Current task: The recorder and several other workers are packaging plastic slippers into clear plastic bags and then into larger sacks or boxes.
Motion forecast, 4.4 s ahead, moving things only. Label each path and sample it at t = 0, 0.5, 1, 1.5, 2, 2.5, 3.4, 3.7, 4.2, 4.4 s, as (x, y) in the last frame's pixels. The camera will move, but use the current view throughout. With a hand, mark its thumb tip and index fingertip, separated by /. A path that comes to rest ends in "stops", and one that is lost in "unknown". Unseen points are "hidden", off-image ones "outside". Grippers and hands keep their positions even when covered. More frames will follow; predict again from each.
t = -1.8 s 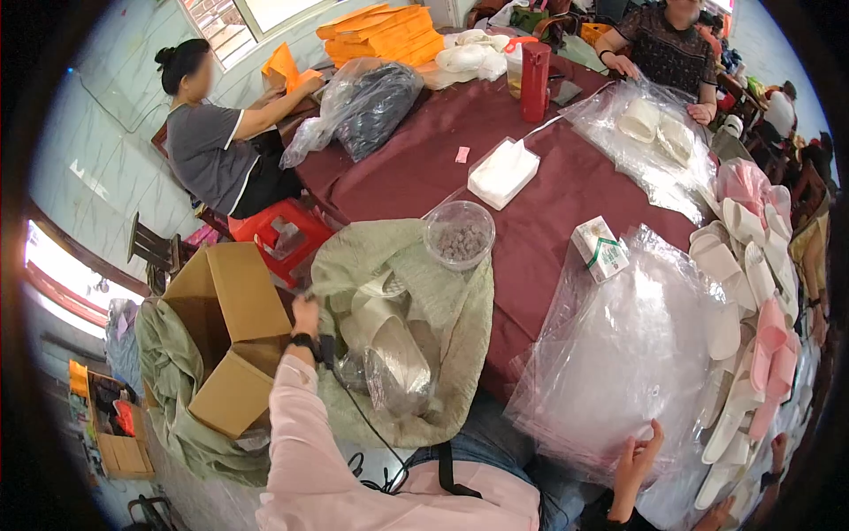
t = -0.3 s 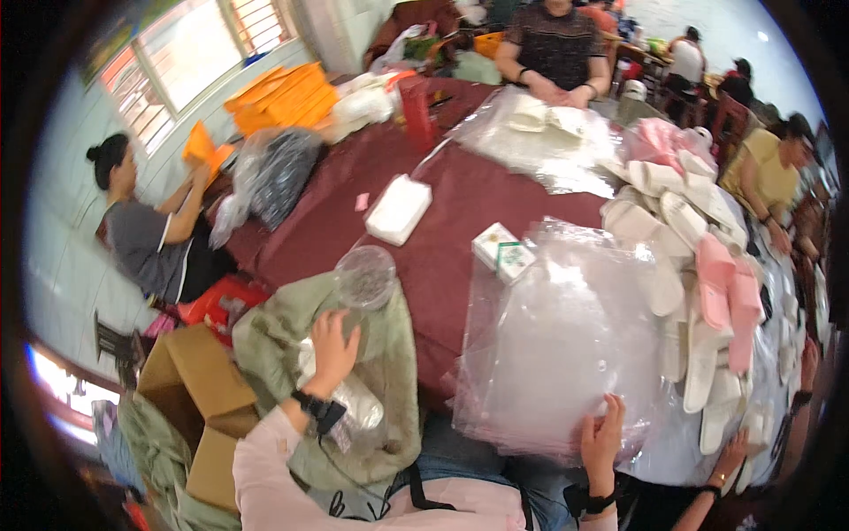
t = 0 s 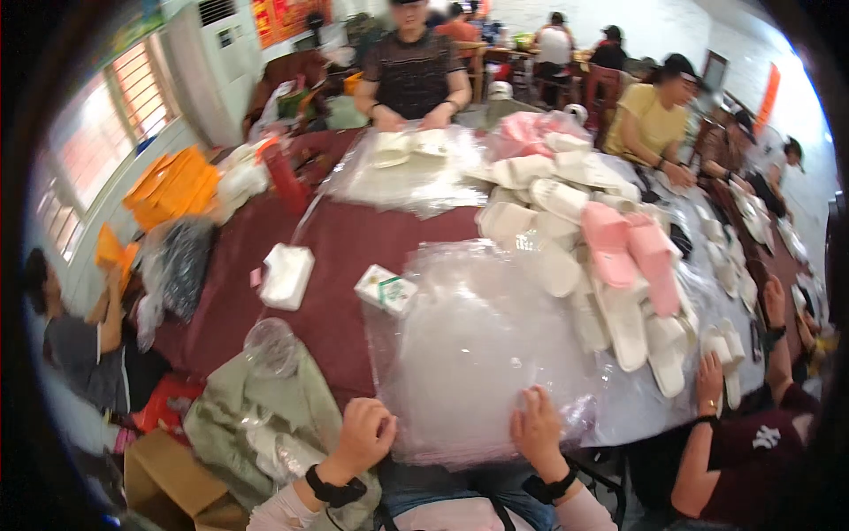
pair of pink slippers: (630, 252) (630, 252) (621, 248) (647, 250) (611, 300) (551, 360) (536, 356) (537, 360) stops
left hand: (391, 422)/(386, 416) (483, 422)/(491, 396) (483, 416)/(486, 390) (495, 414)/(499, 386) (487, 419)/(488, 397) (395, 462)/(390, 458) (368, 441)/(366, 439) (384, 441)/(384, 439) (409, 421)/(410, 419) (418, 412)/(419, 411)
right hand: (519, 413)/(527, 393) (518, 411)/(526, 387) (615, 261)/(615, 251) (635, 248)/(642, 233) (616, 310)/(635, 266) (527, 378)/(544, 340) (523, 373)/(529, 345) (529, 370)/(537, 345) (526, 365)/(529, 346) (523, 366)/(527, 350)

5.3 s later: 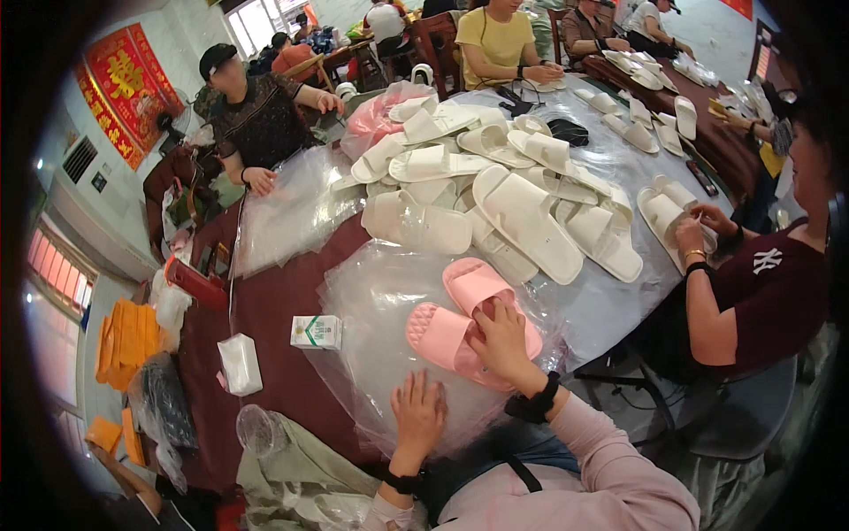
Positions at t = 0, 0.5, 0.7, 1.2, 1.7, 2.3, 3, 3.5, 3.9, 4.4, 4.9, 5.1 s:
pair of pink slippers: (471, 325) (482, 331) (492, 422) (502, 441) (512, 433) (499, 410) (497, 345) (457, 335) (488, 342) (464, 332) (447, 326) (443, 317)
clear plastic bag: (418, 339) (418, 339) (418, 339) (418, 339) (417, 342) (407, 343) (414, 359) (413, 338) (415, 346) (421, 342) (432, 336) (435, 332)
left hand: (441, 400)/(437, 385) (455, 406)/(453, 389) (459, 407)/(457, 385) (443, 393)/(436, 367) (454, 402)/(441, 373) (447, 378)/(443, 370) (489, 368)/(487, 353) (493, 387)/(494, 375) (510, 398)/(511, 385) (507, 416)/(506, 392) (447, 383)/(433, 360) (449, 383)/(442, 360)
right hand: (473, 337)/(476, 314) (498, 355)/(488, 335) (516, 415)/(497, 409) (524, 429)/(504, 424) (538, 427)/(518, 417) (535, 408)/(519, 397) (499, 372)/(497, 353) (477, 370)/(471, 351) (490, 371)/(491, 353) (484, 364)/(484, 350) (461, 338)/(462, 325) (448, 339)/(451, 322)

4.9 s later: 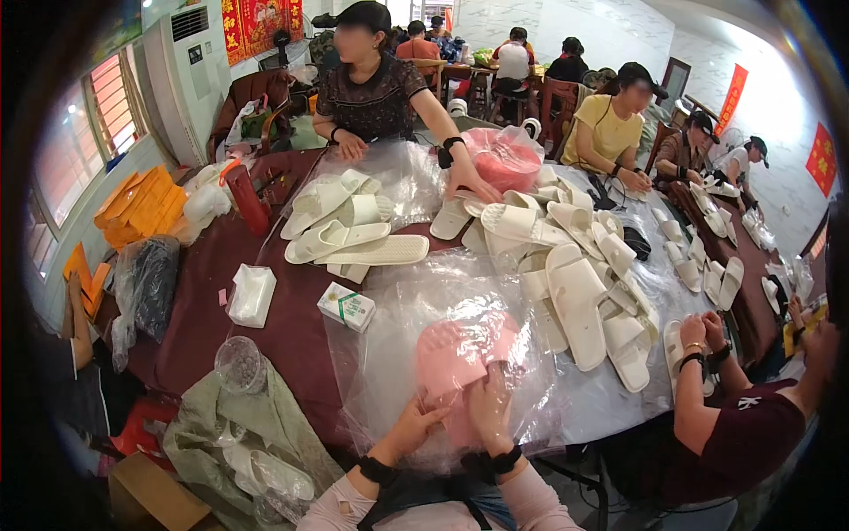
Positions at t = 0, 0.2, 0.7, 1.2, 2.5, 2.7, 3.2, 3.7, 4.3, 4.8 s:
pair of pink slippers: (464, 358) (465, 349) (459, 349) (456, 351) (444, 336) stops
pair of white slippers: hidden hidden hidden hidden (585, 239) (585, 239) (585, 239) (536, 319) (560, 308) (553, 197)
left hand: (445, 408)/(439, 383) (447, 409)/(448, 385) (436, 404)/(446, 390) (443, 419)/(450, 397) (435, 417)/(443, 397) (436, 414)/(444, 396) (442, 404)/(445, 394) (443, 405)/(450, 397) stops
right hand: (477, 374)/(482, 364) (466, 370)/(475, 357) (455, 418)/(454, 390) (454, 413)/(448, 388) (493, 433)/(493, 413) (516, 434)/(528, 414) (534, 408)/(539, 404) (564, 364)/(584, 330) (622, 302)/(616, 292) (613, 202)/(600, 201)

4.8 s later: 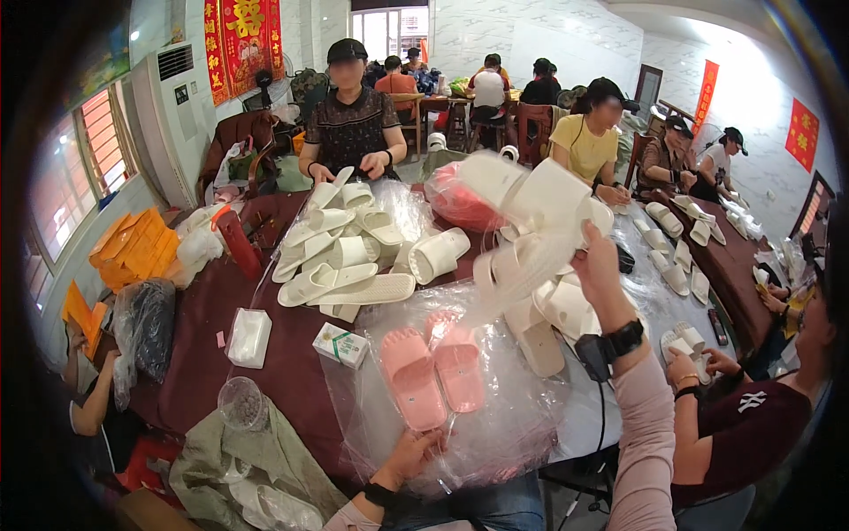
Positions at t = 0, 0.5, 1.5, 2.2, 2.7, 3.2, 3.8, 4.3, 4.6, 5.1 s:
clear plastic bag: (443, 388) (448, 380) (448, 373) (427, 380) (433, 385) stops
pair of white slippers: (528, 226) (473, 274) (466, 277) stops
left hand: (440, 434)/(447, 426) (449, 431)/(454, 430) (454, 447)/(462, 437) (430, 441)/(445, 438) (446, 447)/(452, 436) (455, 445)/(461, 440) (441, 460)/(442, 436) (442, 441)/(455, 435) (448, 443)/(463, 442) (444, 456)/(457, 441)
right hand: (586, 224)/(574, 225) (511, 315)/(513, 299) (546, 436)/(546, 419) (441, 463)/(431, 449) (501, 423)/(492, 418) (442, 466)/(455, 448) (455, 447)/(447, 442) (462, 470)/(458, 460) (464, 493)/(458, 482) (457, 480)/(436, 463)

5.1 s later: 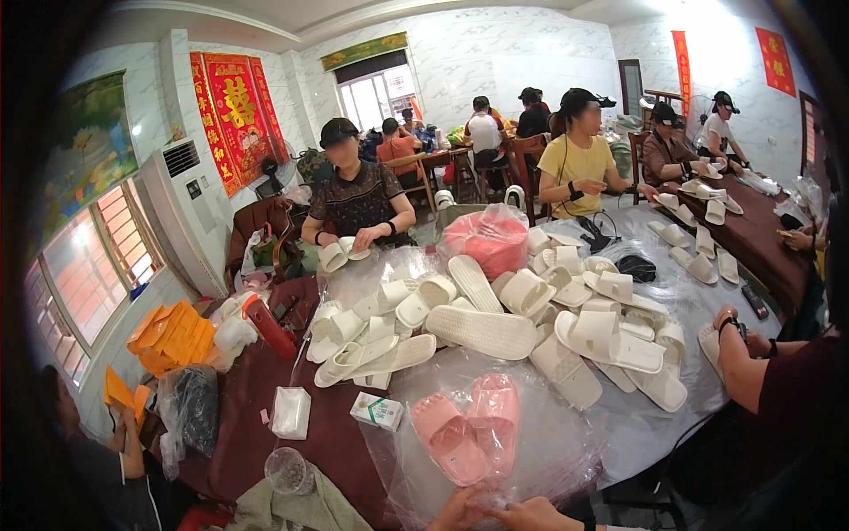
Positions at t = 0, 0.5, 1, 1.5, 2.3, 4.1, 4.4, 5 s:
pair of pink slippers: (467, 429) (470, 427) (469, 427) (474, 427) (474, 428) (483, 429) (485, 428) (490, 418)
clear plastic bag: (470, 434) (473, 431) (472, 431) (477, 431) (477, 432) (484, 433) (486, 432) (492, 423)
left hand: (485, 499)/(498, 484) (473, 486)/(492, 482) (486, 491)/(493, 478) (488, 491)/(495, 481) (489, 493)/(487, 479) (490, 491)/(487, 481) (489, 489)/(484, 475) (493, 485)/(489, 465)
right hand: (504, 520)/(479, 507) (517, 497)/(510, 475) (509, 489)/(509, 490) (503, 487)/(497, 496) (503, 507)/(504, 488) (500, 508)/(510, 490) (496, 501)/(497, 480) (522, 472)/(523, 459)

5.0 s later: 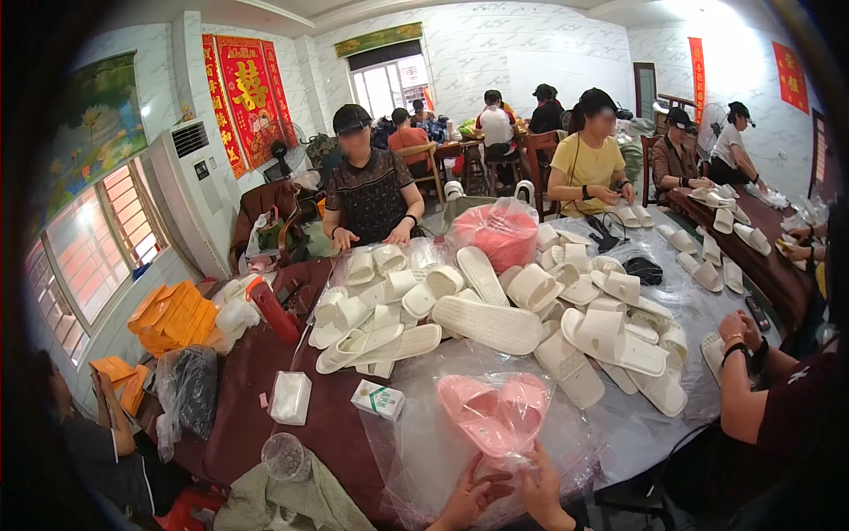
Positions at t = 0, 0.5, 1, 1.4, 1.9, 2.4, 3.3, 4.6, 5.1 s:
pair of pink slippers: (495, 412) (509, 408) (416, 455) (407, 464) (402, 485) outside outside hidden hidden
clear plastic bag: (496, 417) (514, 412) (426, 457) (416, 467) (409, 486) outside outside hidden hidden
green woven sack: (289, 500) (289, 500) (289, 500) (289, 500) (289, 500) outside outside outside (305, 497)
left hand: (493, 481)/(490, 460) (505, 509)/(510, 500) (347, 489)/(332, 475) (318, 522)/(294, 511) outside outside outside outside (303, 504)/(292, 496)
right hand: (523, 469)/(525, 455) (567, 445)/(566, 438) (533, 481)/(523, 470) (528, 481)/(513, 472) (507, 488)/(498, 482) (397, 522)/(385, 527) outside outside (484, 485)/(480, 469)

